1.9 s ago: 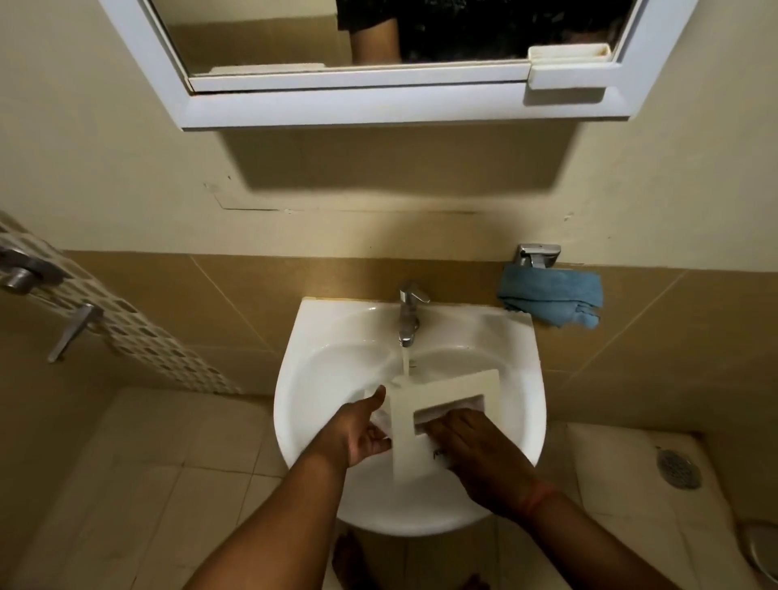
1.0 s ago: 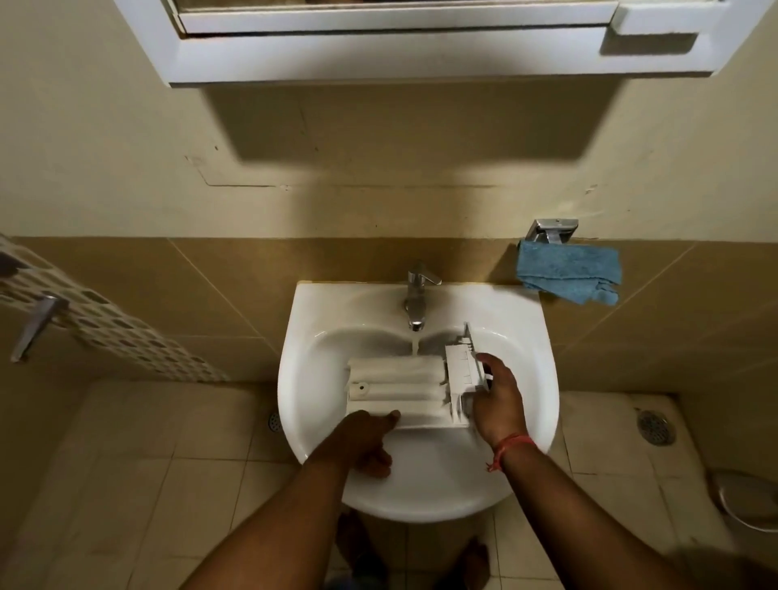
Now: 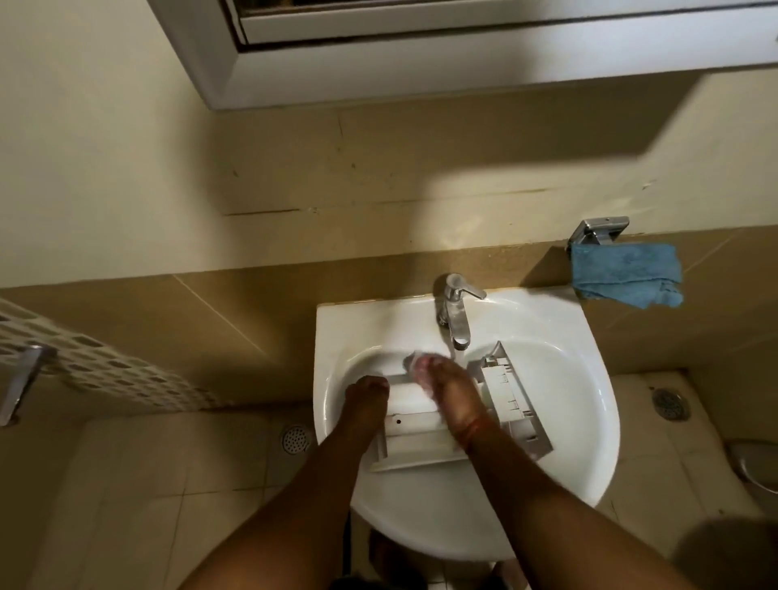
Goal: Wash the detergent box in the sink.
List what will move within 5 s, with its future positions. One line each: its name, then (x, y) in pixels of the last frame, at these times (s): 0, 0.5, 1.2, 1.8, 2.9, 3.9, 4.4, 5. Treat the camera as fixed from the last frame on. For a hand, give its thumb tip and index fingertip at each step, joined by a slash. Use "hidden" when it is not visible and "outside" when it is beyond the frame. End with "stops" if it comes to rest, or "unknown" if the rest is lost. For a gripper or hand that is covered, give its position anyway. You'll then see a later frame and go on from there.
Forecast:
white Whirlpool detergent drawer: (440, 416) (460, 408) (450, 409) (454, 410) (445, 406) (447, 410) (449, 414) (482, 405)
left hand: (384, 384)/(385, 379) (387, 380)/(391, 379) (369, 358)/(389, 367) (381, 355)/(397, 360) (374, 377)/(391, 358) (388, 375)/(395, 365) (381, 377)/(391, 371) (419, 392)/(415, 381)
right hand: (418, 368)/(418, 357) (386, 428)/(401, 385) (388, 405)/(379, 375) (390, 387)/(371, 382) (421, 424)/(433, 384) (448, 456)/(462, 411) (521, 383)/(537, 376) (549, 410)/(550, 383)

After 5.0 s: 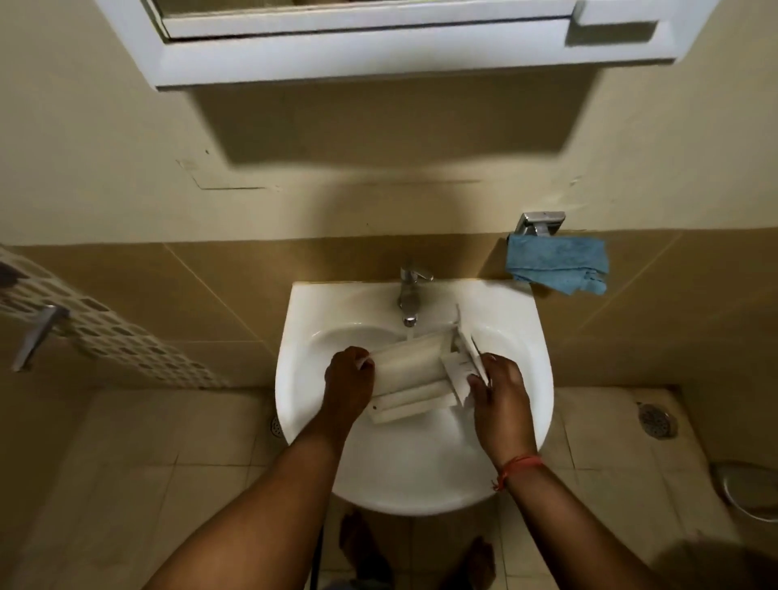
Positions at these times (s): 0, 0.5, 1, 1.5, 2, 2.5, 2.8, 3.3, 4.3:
left hand: (366, 361)/(366, 353) (330, 344)/(349, 345) (312, 363)/(347, 370) (354, 362)/(366, 369) (362, 341)/(357, 333) (353, 345)/(346, 325) (351, 343)/(348, 328) (358, 357)/(347, 324) (359, 350)/(335, 327)
right hand: (475, 381)/(480, 357) (425, 372)/(399, 368) (350, 378)/(336, 382) (380, 362)/(365, 363) (367, 343)/(358, 338) (379, 373)/(393, 361) (434, 370)/(447, 350) (441, 365)/(463, 347) (421, 362)/(442, 343)

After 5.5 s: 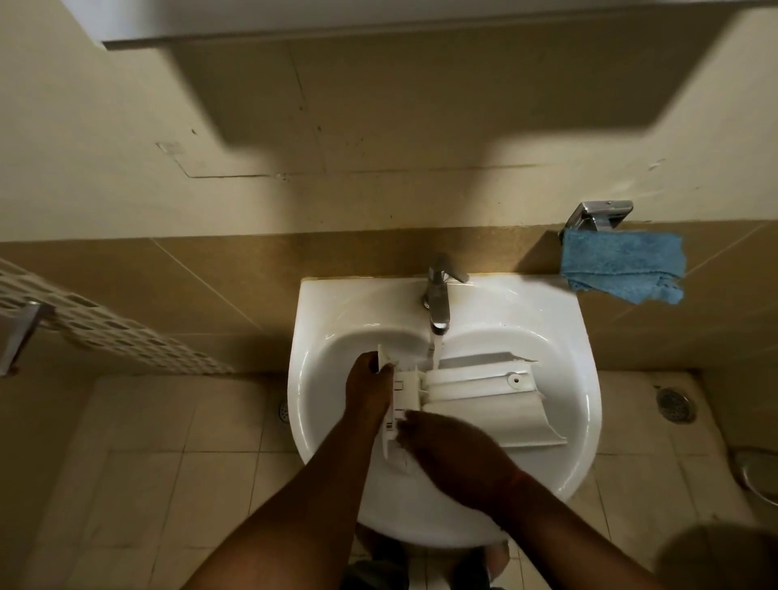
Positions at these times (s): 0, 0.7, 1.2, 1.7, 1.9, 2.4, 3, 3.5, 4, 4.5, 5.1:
white Whirlpool detergent drawer: (459, 401) (481, 397) (455, 394) (426, 418) (420, 428) (444, 427) (422, 414) (426, 397) (423, 412) (434, 404) (470, 418)
left hand: (389, 362)/(391, 357) (400, 399)/(405, 389) (412, 392)/(371, 381) (358, 382)/(372, 379) (353, 397)/(380, 386) (402, 402)/(421, 399) (410, 345)/(413, 345) (377, 353)/(376, 373) (375, 373)/(378, 387) (376, 378)/(378, 373) (420, 407)/(426, 397)
right hand: (409, 445)/(396, 420) (514, 396)/(562, 339) (499, 445)/(499, 374) (462, 400)/(420, 350) (454, 393)/(398, 351) (447, 355)/(397, 363) (468, 353)/(466, 310) (488, 400)/(468, 362) (454, 300)/(448, 281) (448, 300)/(443, 293) (489, 396)/(475, 397)

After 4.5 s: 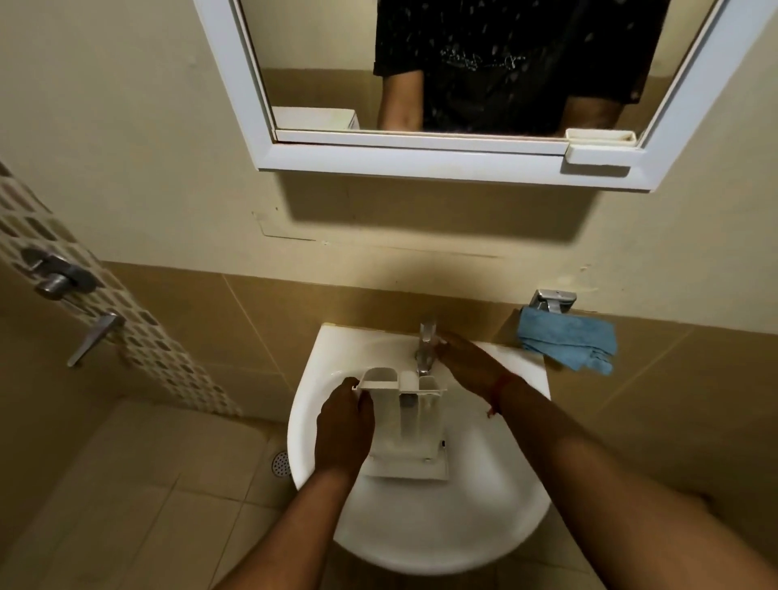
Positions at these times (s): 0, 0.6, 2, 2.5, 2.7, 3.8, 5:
white Whirlpool detergent drawer: (405, 423) (427, 429) (455, 450) (425, 406) (417, 400) (424, 399) (426, 404)
left hand: (363, 393)/(365, 391) (390, 411)/(395, 404) (411, 432)/(405, 442) (399, 454)/(394, 386) (393, 439)/(374, 365) (373, 368)/(385, 361) (365, 347)/(375, 344)
right hand: (424, 340)/(425, 339) (445, 416)/(435, 417) (477, 451)/(509, 418) (444, 435)/(473, 367) (432, 434)/(462, 362) (495, 378)/(469, 368) (488, 355)/(482, 343)

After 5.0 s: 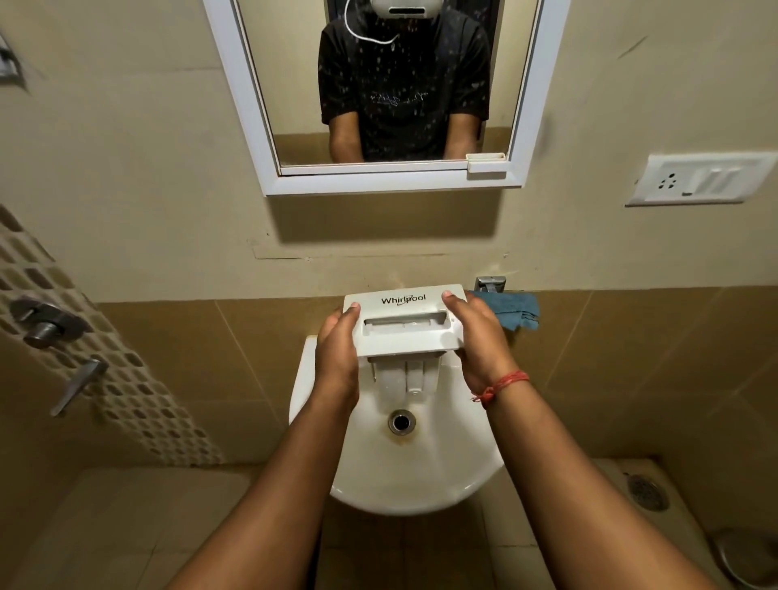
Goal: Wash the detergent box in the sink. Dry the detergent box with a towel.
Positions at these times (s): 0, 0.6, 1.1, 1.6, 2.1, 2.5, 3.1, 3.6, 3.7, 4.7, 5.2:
white Whirlpool detergent drawer: (405, 341) (405, 342) (397, 341) (389, 347) (406, 355) (415, 359) (303, 456) hidden hidden hidden hidden
blue towel: (511, 309) (511, 309) (511, 309) (511, 309) (498, 306) (479, 314) (380, 375) outside outside hidden hidden
left hand: (357, 306)/(363, 306) (359, 302)/(363, 304) (353, 305)/(357, 304) (351, 322)/(350, 312) (363, 345)/(359, 333) (376, 356)/(359, 345) (231, 496)/(207, 478) unknown
right hand: (440, 296)/(436, 295) (441, 297)/(440, 293) (430, 300)/(430, 296) (418, 309)/(424, 306) (477, 324)/(494, 287) (507, 314)/(495, 309) (388, 368)/(371, 362) outside unknown

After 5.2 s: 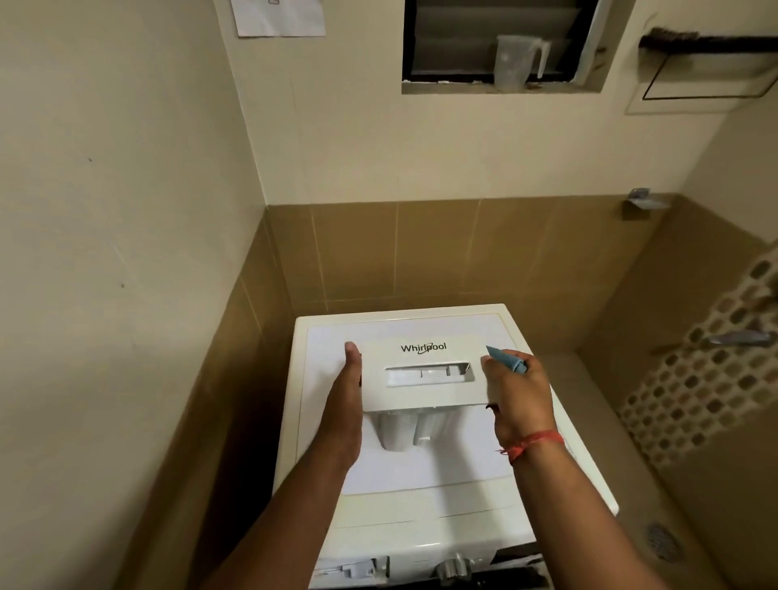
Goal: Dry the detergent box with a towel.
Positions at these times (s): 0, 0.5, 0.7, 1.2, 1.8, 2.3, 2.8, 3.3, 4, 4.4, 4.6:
white Whirlpool detergent drawer: (423, 387) (422, 379) (429, 375) (438, 371) (425, 362) (422, 370) (424, 370) (421, 369) (425, 371) (418, 375) (422, 377)
blue towel: (508, 361) (498, 340) (511, 328) (399, 363) (395, 360) (422, 358) (459, 353) (479, 345) (483, 331) (414, 377) (464, 357)
left hand: (357, 342)/(382, 346) (414, 405)/(395, 356) (417, 399)/(406, 355) (410, 398)/(409, 365) (403, 373)/(416, 358) (414, 386)/(414, 348) (421, 383)/(413, 346) (420, 380)/(410, 344) (422, 383)/(410, 348) (419, 392)/(415, 350) (424, 389)/(408, 345)
right hand: (485, 359)/(493, 353) (479, 341)/(487, 340) (507, 325)/(507, 321) (416, 400)/(389, 378) (400, 391)/(380, 373) (438, 382)/(416, 361) (492, 380)/(451, 369) (501, 375)/(462, 361) (500, 330)/(482, 332) (441, 398)/(409, 386) (487, 375)/(458, 357)

